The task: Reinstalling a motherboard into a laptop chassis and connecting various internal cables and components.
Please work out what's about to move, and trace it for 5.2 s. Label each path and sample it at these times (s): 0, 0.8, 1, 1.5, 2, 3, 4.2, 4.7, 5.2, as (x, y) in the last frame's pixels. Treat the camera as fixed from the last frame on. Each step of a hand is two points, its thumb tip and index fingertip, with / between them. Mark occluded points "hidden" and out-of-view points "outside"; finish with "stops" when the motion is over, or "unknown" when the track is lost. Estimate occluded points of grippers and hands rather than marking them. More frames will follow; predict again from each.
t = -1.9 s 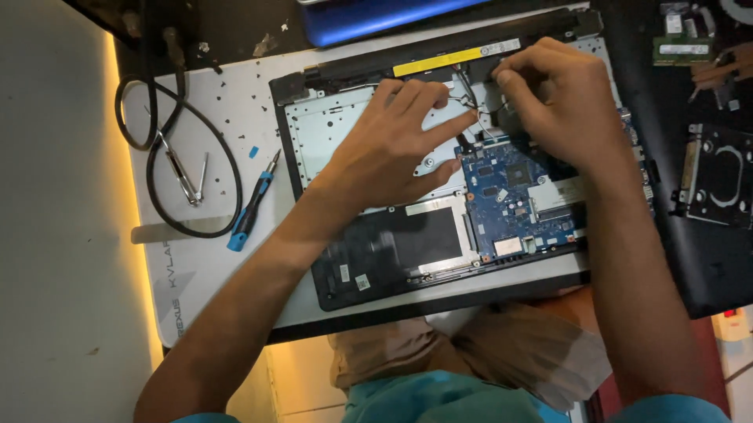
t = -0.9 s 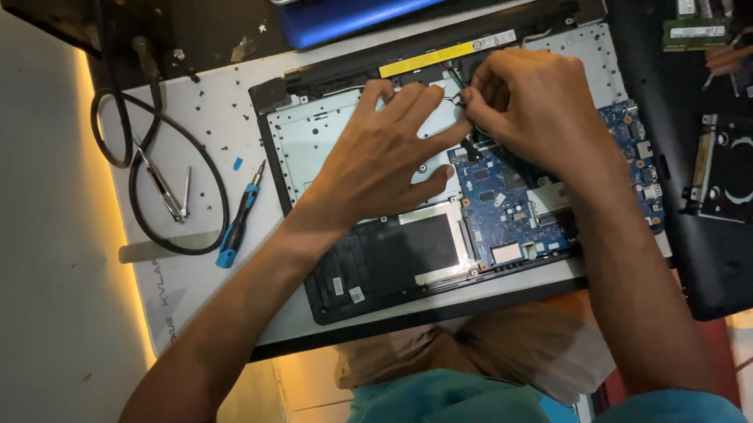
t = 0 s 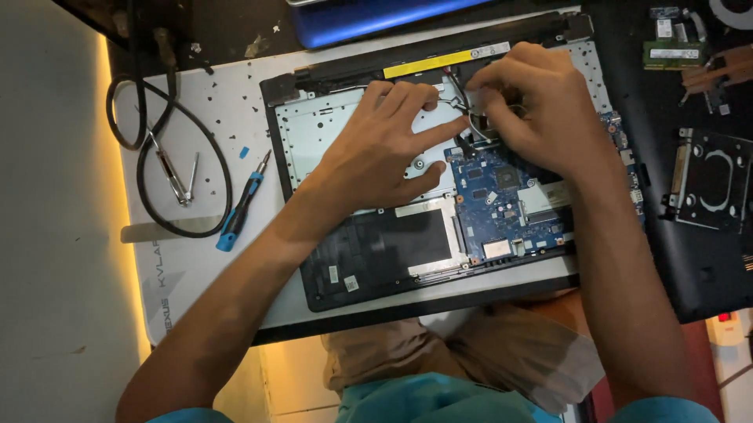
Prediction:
thin black and white antenna wires: (473, 120) (476, 118) (478, 117) (480, 117) (475, 118) (473, 112) (484, 116) (484, 116) (492, 115)
left hand: (439, 163)/(464, 121) (437, 160)/(469, 119) (437, 160)/(463, 124) (398, 113)/(410, 94) (422, 145)/(445, 105) (404, 116)/(438, 68) (275, 99)/(287, 84) (380, 136)/(387, 68) (438, 127)/(453, 91)
right hand: (486, 94)/(474, 89) (516, 93)/(487, 89) (520, 89)/(495, 81) (522, 87)/(505, 82) (526, 76)/(508, 76) (504, 112)/(470, 85) (517, 80)/(493, 68) (518, 79)/(495, 71) (541, 100)/(521, 89)

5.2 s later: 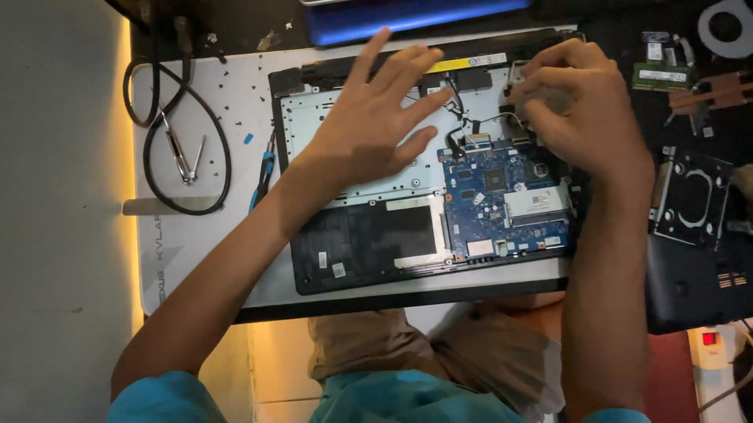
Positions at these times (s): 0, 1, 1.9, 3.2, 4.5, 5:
left hand: (434, 126)/(450, 91) (472, 119)/(478, 108) (465, 106)/(469, 103) (479, 123)/(494, 101) stops
right hand: (533, 106)/(516, 96) (513, 122)/(517, 120) (509, 110)/(509, 108) (504, 106)/(506, 101) (506, 101)/(499, 104) (505, 101)/(498, 104)

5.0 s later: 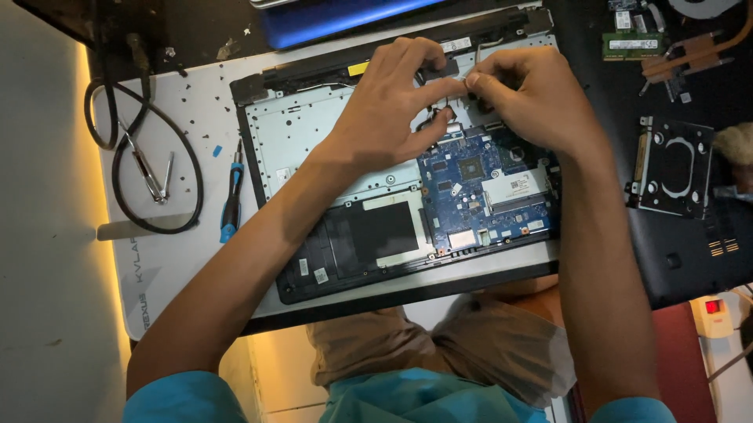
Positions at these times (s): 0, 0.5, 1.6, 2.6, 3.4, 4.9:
thin black and white antenna wires: (464, 89) (461, 99) (467, 84) (462, 100) (464, 103) (425, 106)
left hand: (446, 111)/(459, 89) (448, 111)/(457, 91) (448, 112)/(453, 94) (440, 94)/(448, 67) (435, 99)/(449, 89) (399, 91)/(401, 99)
right hand: (476, 83)/(470, 87) (534, 46)/(523, 42) (531, 106)/(530, 98) (536, 48)/(528, 65) (488, 106)/(491, 110) (446, 115)/(443, 103)

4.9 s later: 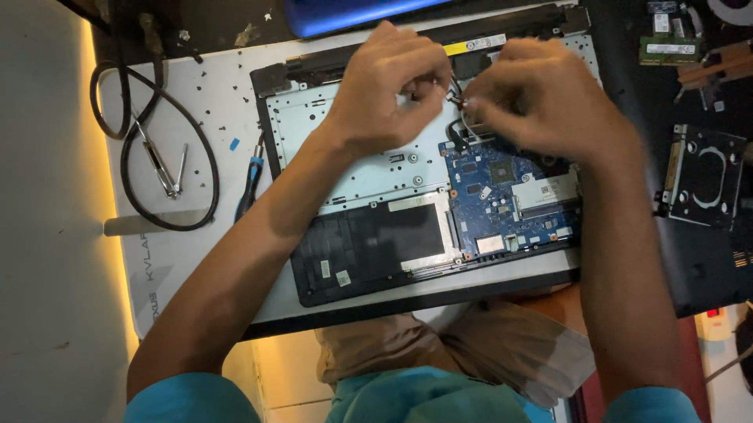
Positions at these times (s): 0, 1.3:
thin black and white antenna wires: (459, 103) (490, 108)
left hand: (437, 86)/(440, 95) (469, 134)/(461, 115)
right hand: (478, 113)/(474, 101) (538, 111)/(523, 92)

